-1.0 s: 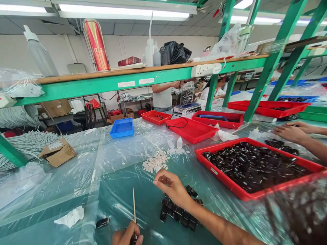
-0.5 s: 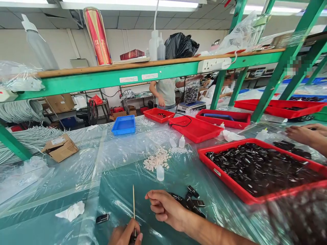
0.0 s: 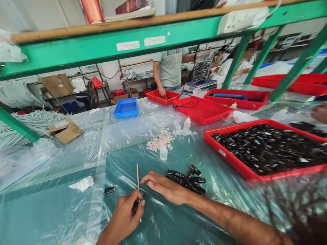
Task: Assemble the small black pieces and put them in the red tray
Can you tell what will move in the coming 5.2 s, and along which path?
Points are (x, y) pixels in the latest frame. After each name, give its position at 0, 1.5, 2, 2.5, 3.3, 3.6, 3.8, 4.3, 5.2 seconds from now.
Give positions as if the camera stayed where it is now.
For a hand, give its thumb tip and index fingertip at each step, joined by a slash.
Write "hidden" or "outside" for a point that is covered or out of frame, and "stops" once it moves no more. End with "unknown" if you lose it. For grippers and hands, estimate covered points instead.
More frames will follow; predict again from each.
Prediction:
small black plastic piece: hidden hidden hidden (133, 207) (139, 212) (142, 214) (143, 217) (144, 220) (120, 203)

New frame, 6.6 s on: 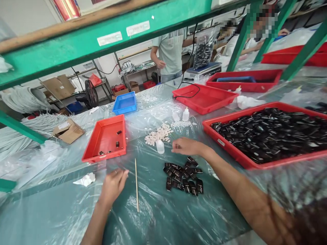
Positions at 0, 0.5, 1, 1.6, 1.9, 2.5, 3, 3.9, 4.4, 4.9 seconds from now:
small clear glue bottle: (160, 146) (160, 146) (158, 147) (151, 167) (148, 173) (144, 176) (145, 178) (146, 174) (144, 179) (145, 178)
left hand: (124, 169)/(124, 179) (132, 179)/(136, 180) (136, 181)/(139, 177) (131, 179)/(135, 175) (131, 178)/(135, 175) (132, 179)/(135, 177) (132, 179)/(136, 177) (133, 179)/(133, 178) (134, 181)/(135, 180) (135, 181)/(136, 179)
right hand: (170, 151)/(175, 151) (171, 169)/(171, 167) (158, 149)/(158, 148) (150, 173)/(144, 160) (149, 179)/(143, 172) (148, 180)/(133, 169) (149, 183)/(136, 177) (147, 180)/(142, 171) (149, 184)/(141, 178) (150, 185)/(140, 179)

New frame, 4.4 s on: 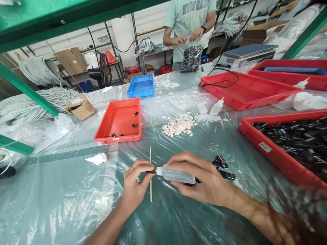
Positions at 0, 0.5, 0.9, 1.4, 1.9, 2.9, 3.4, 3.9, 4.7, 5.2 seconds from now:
small clear glue bottle: (176, 174) (176, 175) (182, 142) (203, 125) stops
small black plastic piece: (152, 171) (153, 172) (147, 165) (149, 167) (152, 169) (160, 178) (159, 177) (149, 176) (154, 185) (142, 175)
left hand: (152, 171)/(155, 170) (154, 171)/(156, 170) (150, 166)/(150, 165) (152, 168)/(150, 167) (156, 172)/(153, 170) (163, 178)/(162, 184) (162, 176)/(161, 183) (156, 174)/(151, 179) (163, 185)/(157, 182) (154, 177)/(146, 174)
right hand: (174, 179)/(168, 171) (175, 180)/(167, 172) (183, 145)/(176, 135) (200, 126)/(207, 120) (194, 136)/(188, 138) (166, 178)/(162, 178) (167, 180)/(161, 180) unknown

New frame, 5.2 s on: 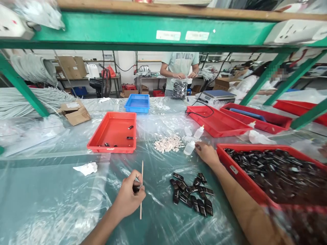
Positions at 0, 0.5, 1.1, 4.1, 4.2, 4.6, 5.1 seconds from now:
small black plastic piece: (136, 187) (143, 193) (152, 200) (133, 127) stops
small black plastic piece: hidden hidden hidden (173, 177) (173, 176) (160, 186) (149, 178)
right hand: (192, 140)/(195, 142) (164, 189)/(166, 189) (158, 206)/(159, 206) (176, 173)/(176, 176) (173, 171)/(172, 175) (161, 196)/(154, 182) (191, 151)/(194, 146)

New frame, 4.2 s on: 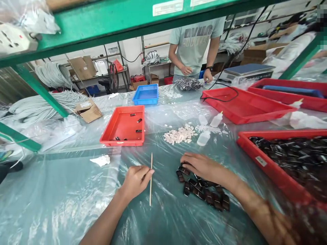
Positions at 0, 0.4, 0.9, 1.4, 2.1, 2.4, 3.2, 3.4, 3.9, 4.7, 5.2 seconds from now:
small clear glue bottle: (204, 138) (204, 138) (203, 137) (178, 165) (177, 172) (179, 173) (181, 164) (181, 164) (175, 170) (177, 175) (188, 151)
small black plastic piece: (182, 168) (166, 178) (156, 169) (154, 170) (157, 172) (159, 174) (152, 173) (151, 169) (152, 169) (157, 172) (156, 170)
left hand: (154, 171)/(150, 178) (165, 179)/(164, 180) (155, 170)/(155, 169) (156, 171)/(158, 169) (158, 174)/(161, 170) (159, 175)/(163, 172) (154, 174)/(157, 172) (148, 169)/(157, 168) (155, 170)/(155, 167) (157, 172)/(161, 170) (157, 172)/(158, 169)
right hand: (182, 163)/(181, 167) (167, 187)/(160, 174) (203, 142)/(208, 136) (181, 171)/(173, 159) (179, 177)/(169, 167) (180, 179)/(171, 171) (180, 167)/(175, 161) (180, 165)/(176, 160) (174, 174)/(169, 165) (178, 180)/(169, 170) (188, 157)/(189, 145)

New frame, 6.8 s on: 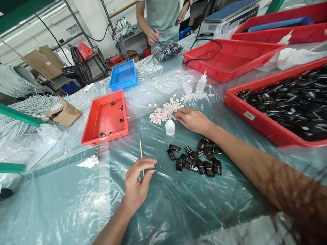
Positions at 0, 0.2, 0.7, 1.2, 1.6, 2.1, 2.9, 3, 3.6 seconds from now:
small black plastic piece: (152, 168) (153, 169) (151, 169) (148, 171) (150, 171) (140, 169) (144, 173) (147, 175) (151, 179)
tiny white insert: hidden hidden (177, 113) (151, 168) hidden hidden hidden hidden hidden
left hand: (150, 169)/(153, 166) (152, 170)/(154, 168) (152, 171)/(154, 166) (153, 173)/(154, 168) (153, 172)/(154, 170) (147, 165)/(147, 167) (148, 171)/(150, 167) (146, 171)/(149, 166) (151, 179)/(152, 168)
right hand: (178, 118)/(175, 119) (179, 119)/(177, 121) (179, 118)/(177, 119) (156, 170)/(148, 170) (154, 175)/(144, 173) (189, 103)/(190, 108) (172, 124)/(175, 125) (156, 164)/(160, 166) (152, 181)/(160, 181)

